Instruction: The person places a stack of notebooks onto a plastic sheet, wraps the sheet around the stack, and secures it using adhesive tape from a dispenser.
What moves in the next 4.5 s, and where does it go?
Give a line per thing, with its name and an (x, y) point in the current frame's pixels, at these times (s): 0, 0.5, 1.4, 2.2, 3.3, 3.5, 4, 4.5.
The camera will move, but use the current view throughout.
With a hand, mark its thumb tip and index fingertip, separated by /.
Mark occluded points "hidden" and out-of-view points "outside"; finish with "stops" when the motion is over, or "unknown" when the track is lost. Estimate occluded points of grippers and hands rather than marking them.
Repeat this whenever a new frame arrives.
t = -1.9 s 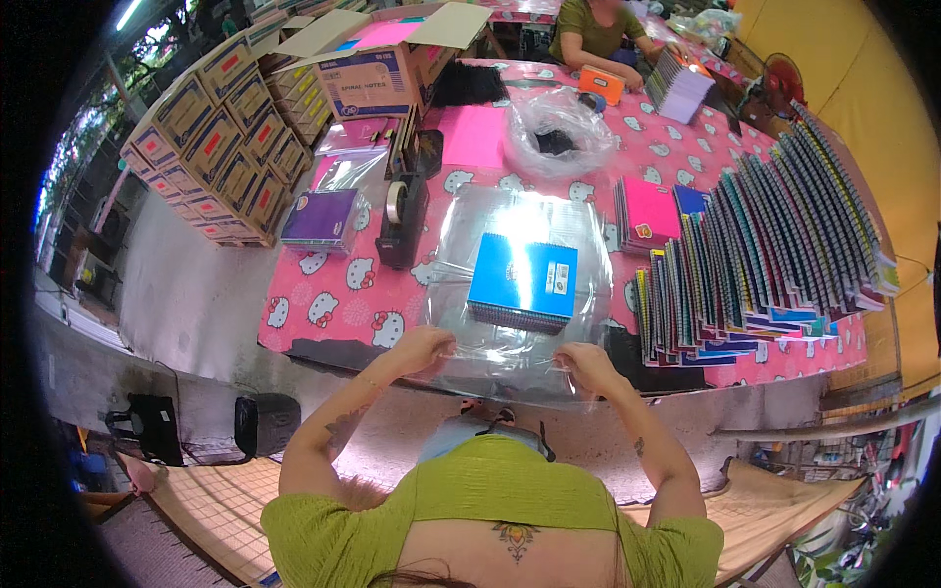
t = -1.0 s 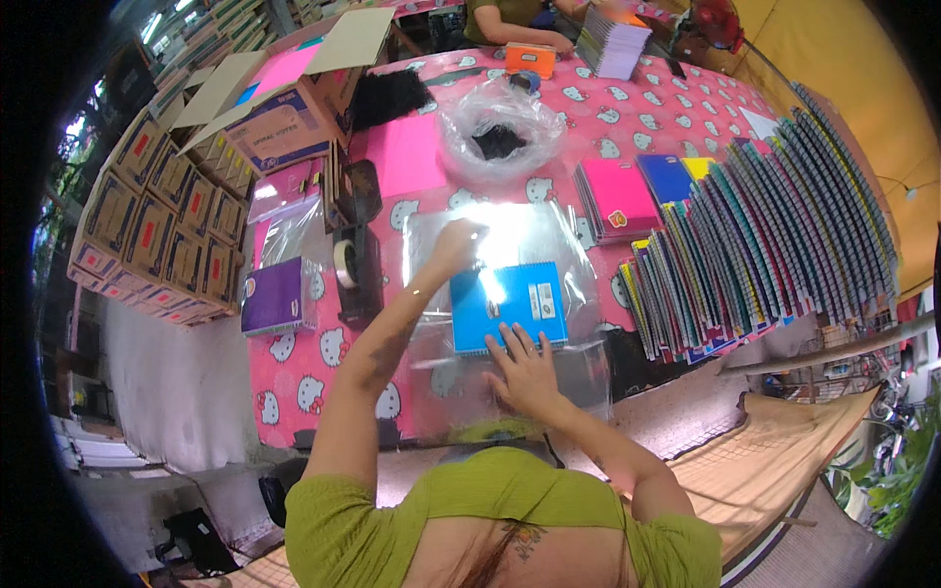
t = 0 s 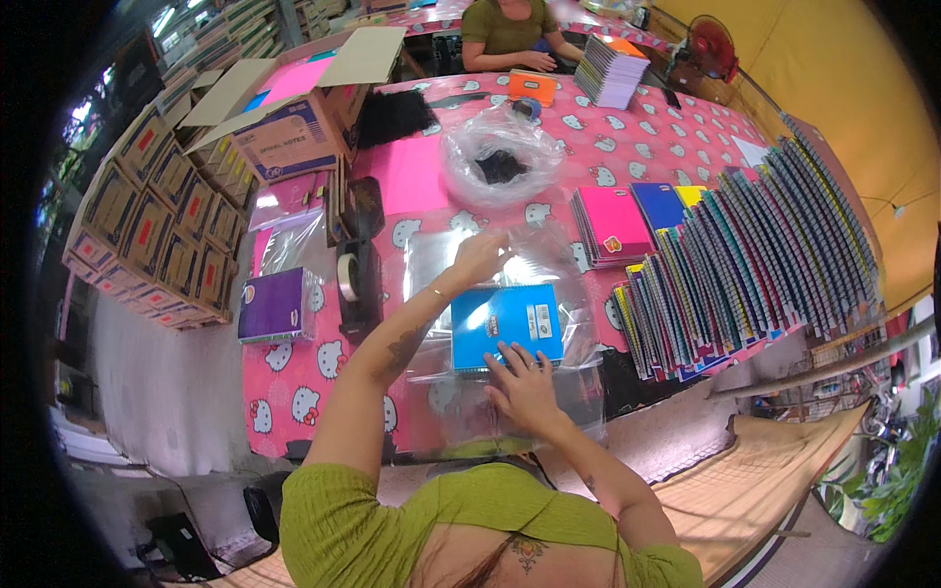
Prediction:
clear plastic sheet: (503, 306) (498, 313) (500, 318) (505, 326) stops
left hand: (510, 256)/(502, 245) (507, 316)/(510, 305) (517, 336)/(521, 318) (519, 346)/(516, 340) (353, 336)/(354, 335) (354, 340)/(352, 344) (514, 336)/(490, 342) (538, 377)/(537, 358)
right hand: (491, 389)/(489, 357) (485, 387)/(488, 351) (580, 294)/(578, 287) (518, 377)/(525, 336) (534, 368)/(531, 337) (531, 371)/(531, 342) (524, 375)/(527, 345) (507, 297)/(522, 289)

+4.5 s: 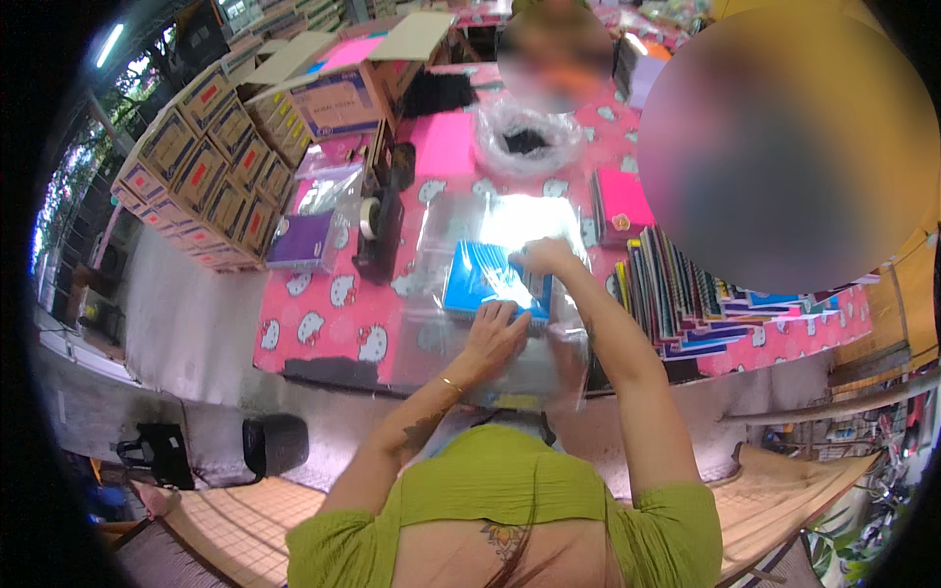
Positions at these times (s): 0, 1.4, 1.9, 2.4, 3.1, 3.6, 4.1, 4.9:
stack of spiral notebooks with blue and purple covers: (498, 284) (429, 286) (420, 287) (455, 280) (472, 288) (474, 290) (470, 286) (471, 281)
clear plastic sheet: (498, 284) (433, 284) (424, 283) (459, 276) (474, 283) (476, 286) (478, 282) (476, 278)
left hand: (521, 335)/(522, 316) (367, 259)/(371, 261) (419, 250)/(429, 230) (447, 237)/(454, 232) (468, 243)/(476, 234) (490, 262)/(500, 238) (450, 217)/(450, 211) (461, 258)/(472, 242)
right hand: (507, 259)/(526, 256) (443, 260)/(449, 234) (418, 276)/(430, 245) (511, 199)/(525, 155) (490, 314)/(490, 262) (484, 321)/(475, 282) (487, 228)/(490, 207) (503, 281)/(499, 203)

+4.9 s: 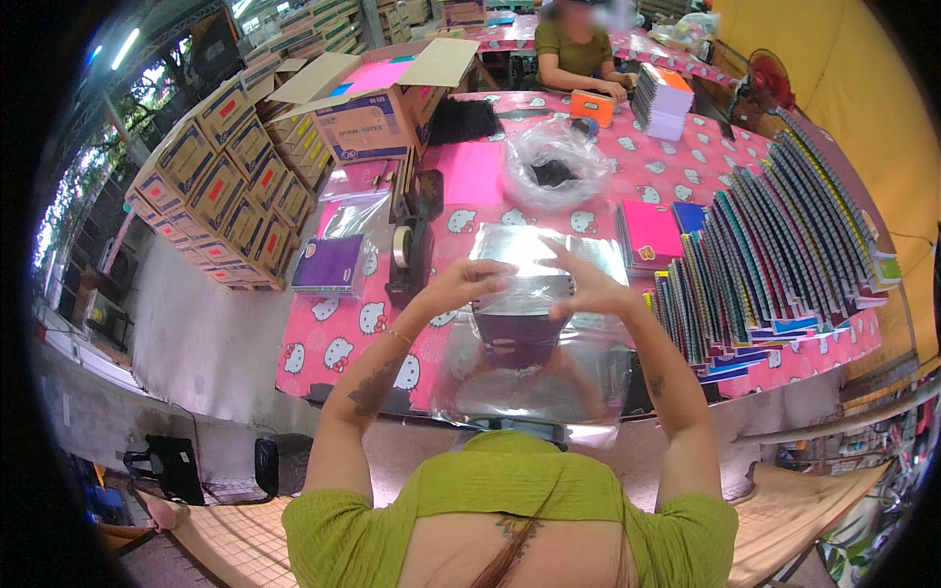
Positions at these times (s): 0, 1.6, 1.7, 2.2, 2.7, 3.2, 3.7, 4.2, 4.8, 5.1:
stack of spiral notebooks with blue and purple covers: (520, 313) (519, 308) (521, 306) (528, 303) (524, 306) (522, 297) (520, 318) (495, 332) (500, 325) (518, 329)
clear plastic sheet: (520, 309) (520, 304) (522, 302) (529, 301) (525, 303) (522, 297) (519, 314) (495, 329) (500, 321) (518, 325)
left hand: (504, 289)/(514, 273) (391, 284)/(393, 283) (398, 304)/(403, 305) (534, 269)/(526, 267) (539, 325)/(532, 268) (487, 342)/(470, 293) (413, 261)/(429, 248) (397, 300)/(402, 301) (465, 296)/(473, 285) (501, 297)/(509, 290)
right hand: (546, 312)/(543, 236) (542, 280)/(541, 267) (547, 280)/(547, 268) (550, 279)/(551, 265) (545, 283)/(558, 253) (569, 323)/(557, 304) (580, 268)/(574, 252) (478, 332)/(484, 304) (478, 340)/(483, 300) (546, 352)/(552, 307)

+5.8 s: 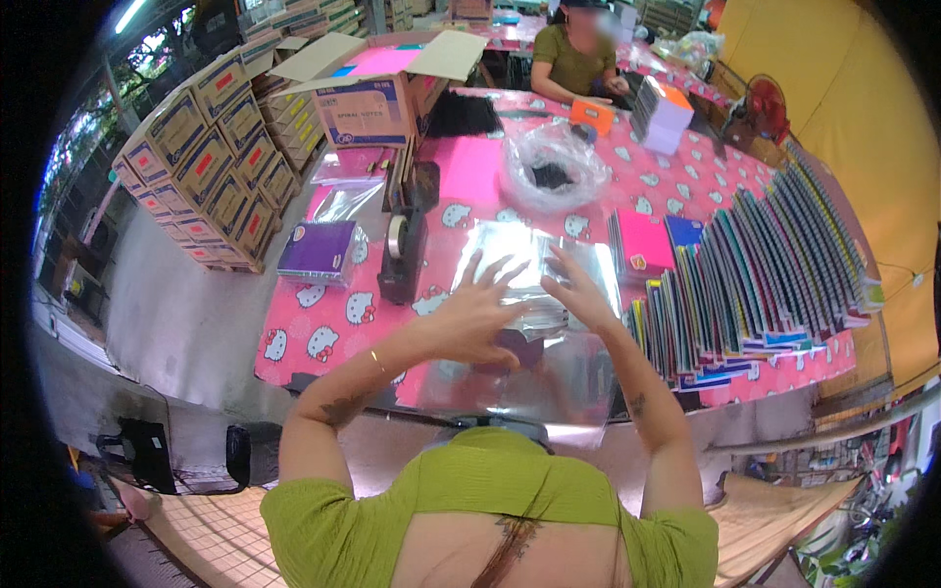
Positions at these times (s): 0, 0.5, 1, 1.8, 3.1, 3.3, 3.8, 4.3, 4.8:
stack of spiral notebooks with blue and purple covers: (520, 323) (508, 323) (507, 316) (515, 306) (517, 298) (510, 297) (305, 237) (303, 240) (311, 238)
clear plastic sheet: (520, 319) (508, 318) (507, 311) (515, 302) (517, 296) (509, 294) (308, 239) (306, 242) (314, 240)
left hand: (514, 334)/(527, 287) (498, 305)/(506, 275) (496, 308)/(507, 291) (408, 256)/(395, 247) (478, 264)/(488, 256) (485, 329)/(470, 286) (291, 237)/(287, 244) (288, 244)/(302, 250) (749, 214)/(797, 170)
right hand: (542, 279)/(549, 253) (538, 313)/(531, 253) (528, 312)/(529, 302) (537, 278)/(535, 266) (555, 297)/(575, 256) (528, 317)/(542, 280) (535, 315)/(533, 303) (588, 374)/(589, 358) (851, 321)/(865, 298)

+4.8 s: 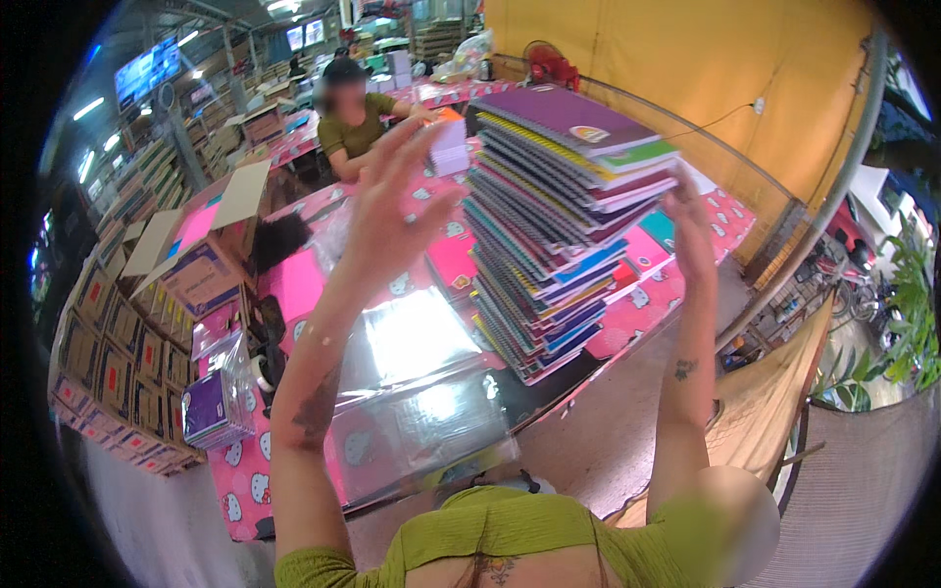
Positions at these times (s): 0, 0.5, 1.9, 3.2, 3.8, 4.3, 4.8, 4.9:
stack of spiral notebooks with blue and purple covers: (570, 144) (574, 132) (279, 483) (277, 465) (290, 448) (409, 385) stops
left hand: (444, 197)/(445, 130) (518, 183)/(537, 109) (285, 509)/(253, 488) (290, 484)/(241, 440) (267, 454)/(255, 445) (385, 384)/(375, 401) (359, 404)/(348, 387) (357, 403)/(347, 386)
right hand: (666, 195)/(675, 164) (658, 150)/(652, 112) (287, 485)/(270, 439) (294, 488)/(277, 442) (328, 415)/(347, 365) (435, 374)/(436, 377) (456, 371)/(450, 350) (453, 370)/(447, 350)

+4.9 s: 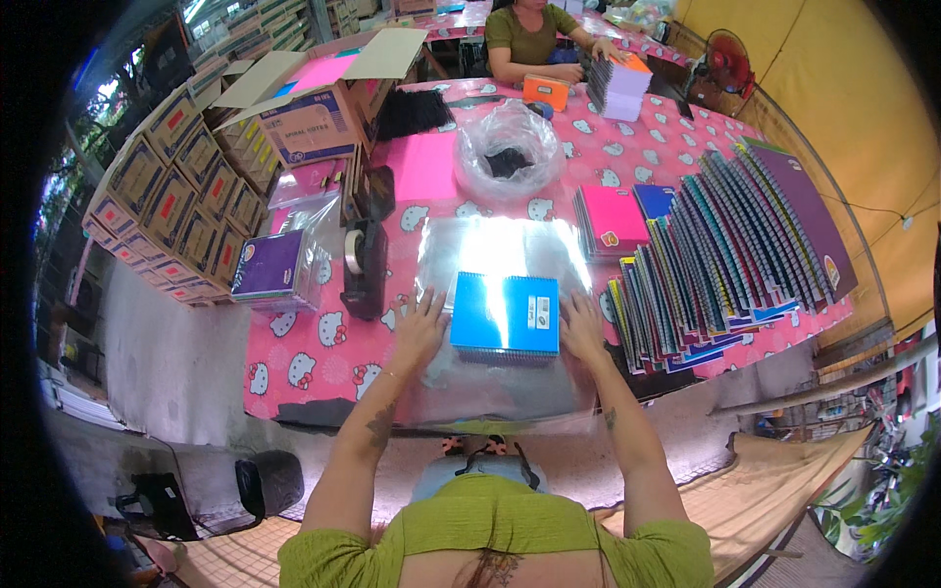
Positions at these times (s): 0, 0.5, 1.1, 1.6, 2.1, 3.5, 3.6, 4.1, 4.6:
clear plastic sheet: (503, 319) (494, 311) (494, 316) (493, 326) (501, 296) (507, 287) (506, 287) (501, 285) (497, 299)
left hand: (447, 316)/(442, 293) (443, 309)/(438, 312) (438, 400)/(434, 393) (435, 393)/(431, 387) (420, 297)/(419, 298) (498, 238)/(494, 234) (496, 234)/(493, 229) (498, 237)/(498, 228) (506, 320)/(509, 302)
right hand: (559, 319)/(561, 297) (546, 302)/(541, 305) (544, 410)/(544, 401) (536, 399)/(538, 385) (588, 307)/(594, 294) (481, 368)/(485, 335) (480, 368)/(483, 336) (482, 370)/(483, 335) (479, 364)/(484, 326)

